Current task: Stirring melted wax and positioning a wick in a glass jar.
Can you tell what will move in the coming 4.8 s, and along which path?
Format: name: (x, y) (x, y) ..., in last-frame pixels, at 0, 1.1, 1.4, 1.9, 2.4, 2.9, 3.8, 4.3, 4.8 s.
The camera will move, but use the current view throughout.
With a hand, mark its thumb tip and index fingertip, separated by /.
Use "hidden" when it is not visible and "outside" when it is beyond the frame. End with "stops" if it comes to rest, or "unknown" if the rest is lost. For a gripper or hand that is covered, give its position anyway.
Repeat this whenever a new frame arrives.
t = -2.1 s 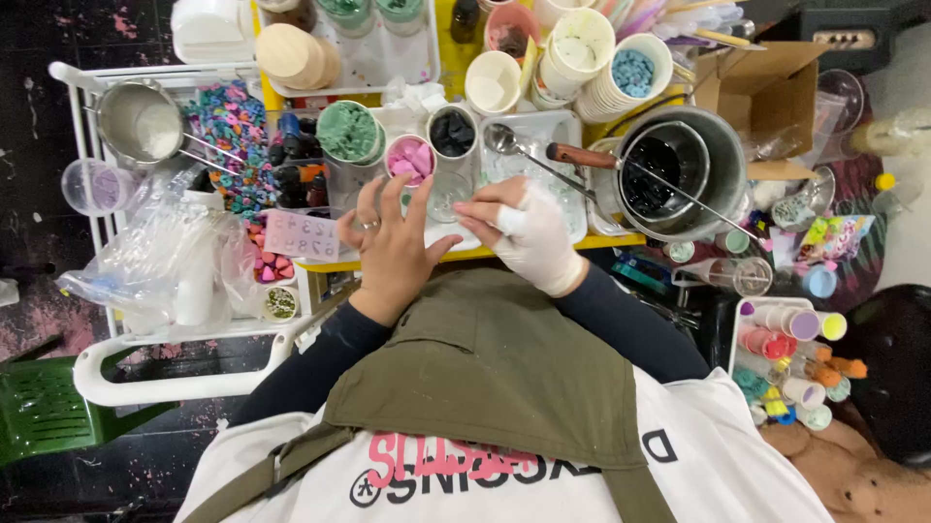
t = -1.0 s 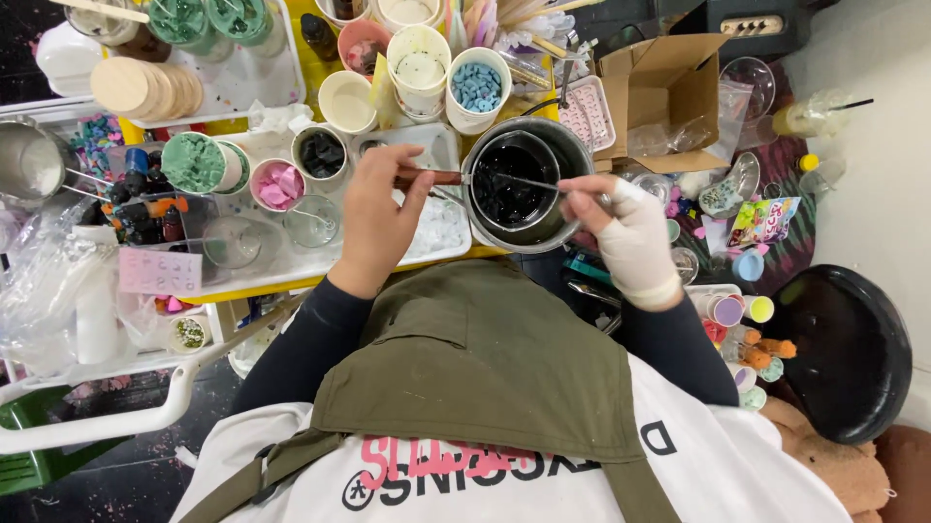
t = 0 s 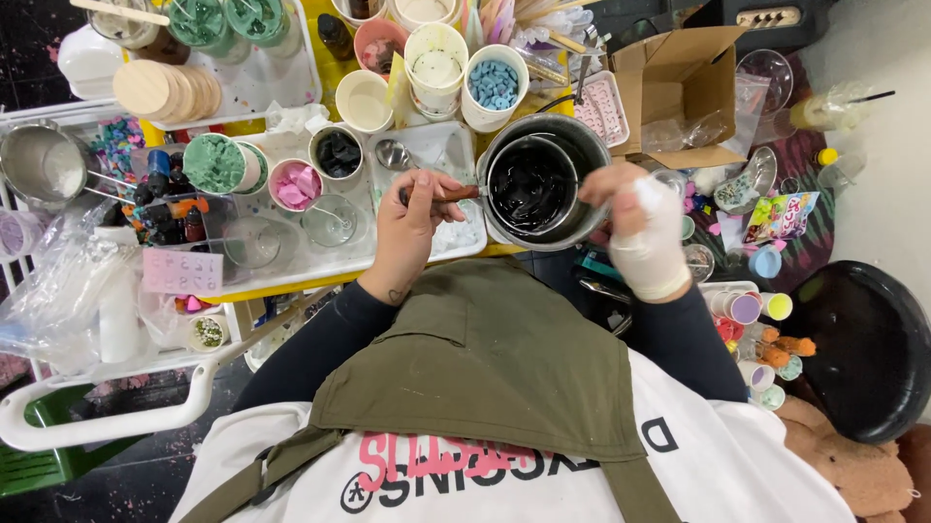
thin metal stirring spoon: (575, 203) (561, 202) (545, 205) (559, 205) (564, 205) (561, 205) (599, 195) (565, 180) (555, 201)
left hand: (422, 177)/(439, 191) (456, 180)/(426, 147) (546, 216)/(541, 203) (564, 204)/(571, 195) (569, 201)/(570, 195) (566, 201)/(568, 193) (501, 207)/(489, 167) (446, 168)/(447, 158) (441, 160)/(449, 151)
right hand: (624, 192)/(595, 197) (553, 224)/(551, 207) (529, 226)/(541, 203) (586, 265)/(602, 259) (580, 253)/(599, 238) (606, 256)/(622, 247) (614, 197)/(618, 197) (612, 220)/(578, 209) (600, 221)/(573, 222)

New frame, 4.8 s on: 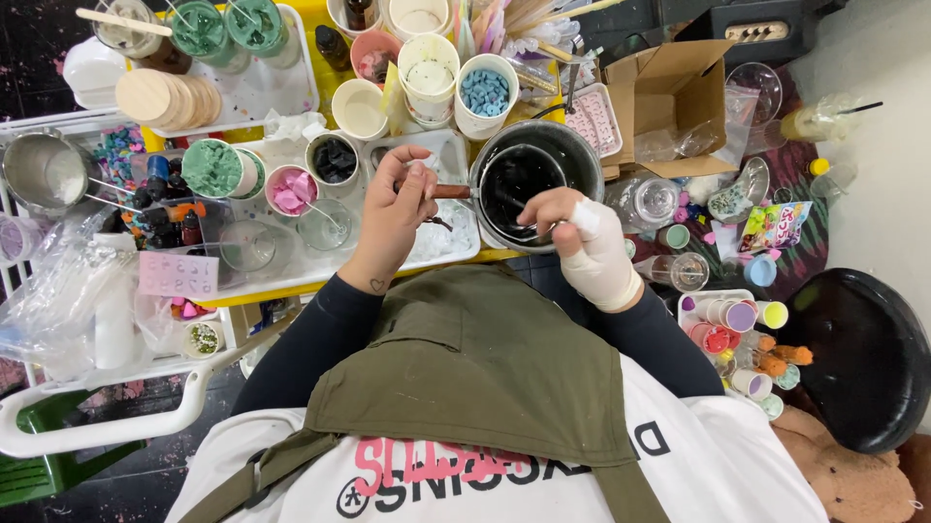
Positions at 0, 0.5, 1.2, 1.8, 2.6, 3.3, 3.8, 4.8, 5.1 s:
thin metal stirring spoon: (529, 208) (542, 195) (572, 212) (560, 200) (568, 206) (574, 206) (553, 209) (562, 204) (561, 203)
white tissue: (294, 129) (294, 129) (294, 129) (294, 129) (294, 129) (294, 129) (294, 129) (294, 129) (323, 127)
left hand: (421, 166)/(429, 157) (419, 169)/(420, 160) (417, 168)/(416, 160) (403, 160)/(401, 155) (413, 164)/(413, 148) (411, 165)/(407, 154) (424, 175)/(417, 148) (304, 119)/(309, 116) (305, 108)/(304, 109)
right hand: (570, 228)/(547, 229) (574, 217)/(557, 220) (611, 211)/(588, 216) (567, 200)/(556, 204) (569, 197)/(559, 198) (632, 180)/(646, 127) (562, 205)/(550, 180) (585, 194)/(590, 153) (576, 206)/(591, 155)

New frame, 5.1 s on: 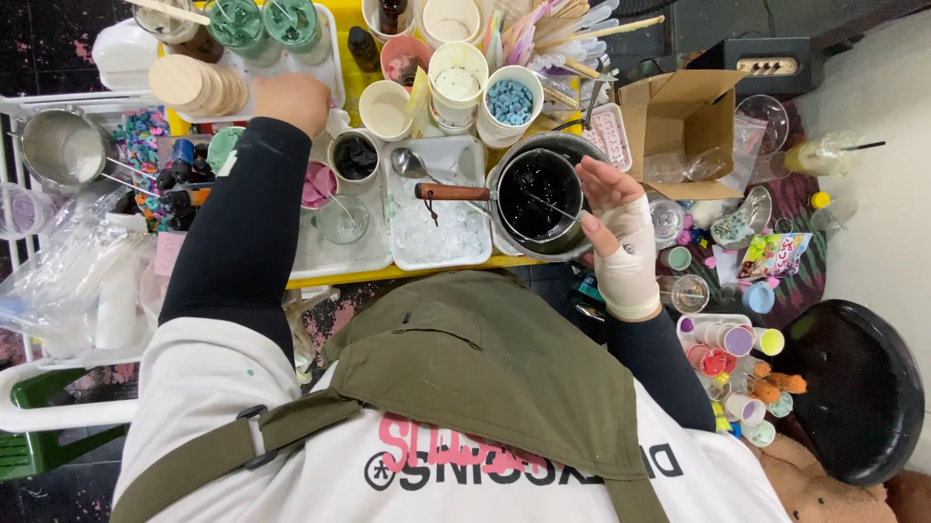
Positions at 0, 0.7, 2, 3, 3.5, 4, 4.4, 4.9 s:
thin metal stirring spoon: (567, 215) (587, 213) (625, 244) (588, 223) (574, 213) (572, 212) (565, 194) (561, 247)
white tissue: (335, 122) (348, 57) (648, 215) (610, 106) (345, 88) (346, 80) (346, 101) (346, 101)
left hand: (318, 103)/(317, 104) (253, 49)/(256, 48) (582, 212)/(602, 200) (495, 122)/(510, 94) (327, 95)/(321, 71) (332, 107)/(344, 79) (412, 135)/(411, 109) (460, 202)/(461, 191)
right hand: (582, 220)/(600, 170) (607, 210)/(636, 151) (605, 239)/(709, 169) (595, 235)/(649, 150) (583, 222)/(575, 202) (579, 221)/(572, 204) (595, 218)/(579, 216) (578, 247)/(570, 240)

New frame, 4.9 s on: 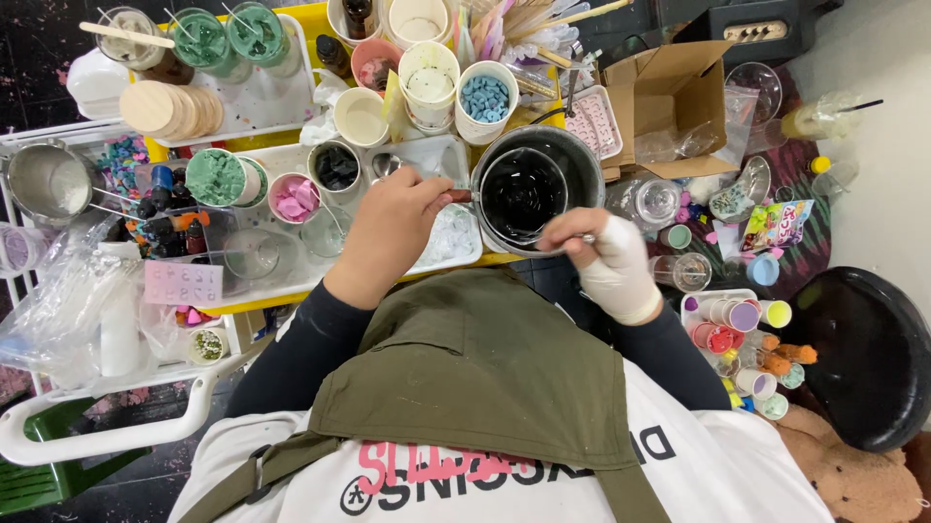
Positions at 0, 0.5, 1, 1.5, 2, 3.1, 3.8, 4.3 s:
thin metal stirring spoon: (553, 237) (541, 213) (544, 204) (552, 182) (565, 207) (562, 196) (532, 215) (532, 202)
left hand: (449, 201)/(449, 189) (448, 199)/(448, 190) (450, 201)/(450, 190) (448, 200)/(446, 194) (449, 206)/(448, 199) (423, 165)/(423, 158) stops
right hand: (570, 235)/(562, 230) (600, 209)/(567, 221) (587, 212)/(562, 218) (588, 206)/(567, 205) (602, 203)/(586, 203) (587, 203)/(571, 205) (576, 231)/(562, 238) (573, 233)/(557, 238)

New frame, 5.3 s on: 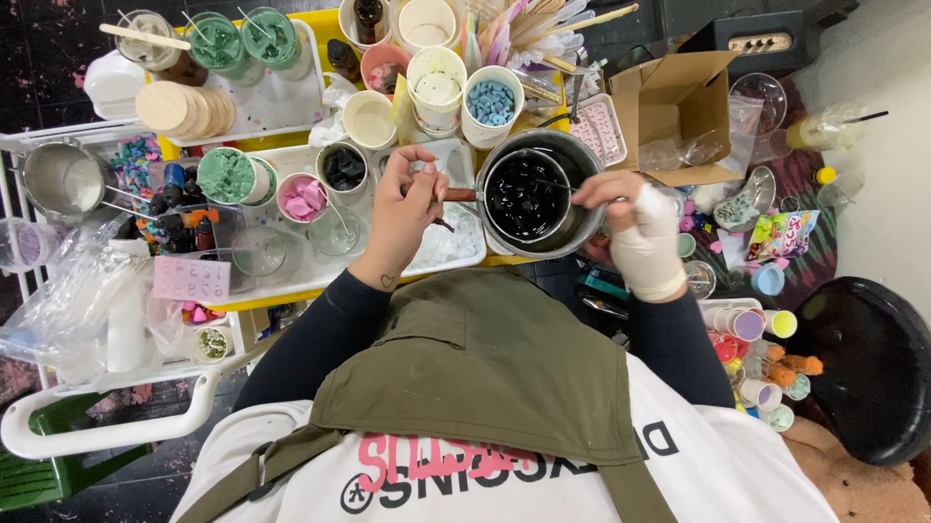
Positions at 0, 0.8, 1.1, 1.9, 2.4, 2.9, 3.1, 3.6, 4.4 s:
thin metal stirring spoon: (572, 190) (551, 189) (545, 219) (566, 239) (553, 236) (547, 235) (571, 211) (586, 223) (559, 186)
right hand: (610, 210)/(588, 210) (590, 204)/(569, 219) (594, 214)/(569, 228) (612, 207)/(581, 225) (598, 218)/(566, 237) (587, 248)/(563, 253) (605, 210)/(586, 221) (628, 212)/(597, 218) (614, 208)/(565, 213)

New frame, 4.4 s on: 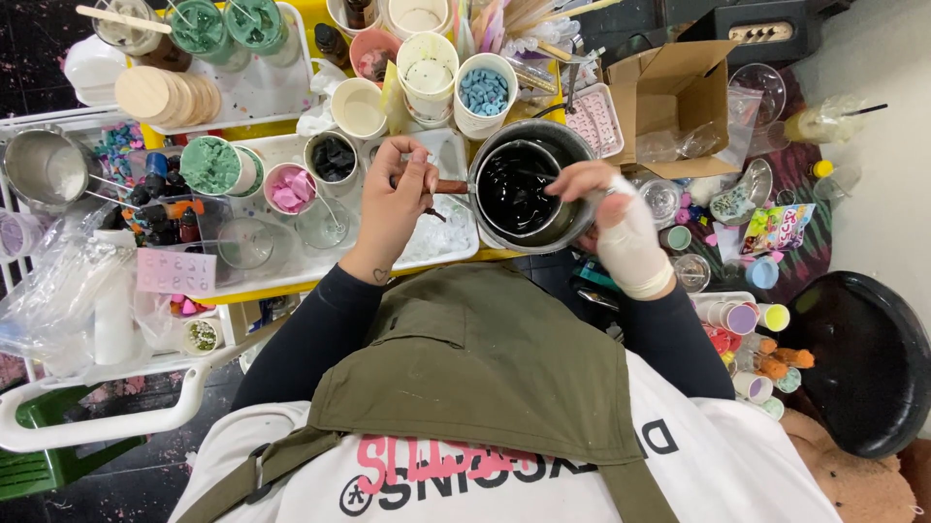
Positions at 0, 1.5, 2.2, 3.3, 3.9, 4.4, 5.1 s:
thin metal stirring spoon: (557, 182) (561, 202) (566, 189) (564, 187) (599, 192) (563, 187) (573, 183)
right hand: (613, 204)/(563, 209) (646, 198)/(589, 212) (644, 195)/(586, 204) (655, 188)/(588, 200) (687, 179)/(615, 191) (654, 198)/(592, 203) (666, 196)/(604, 198)

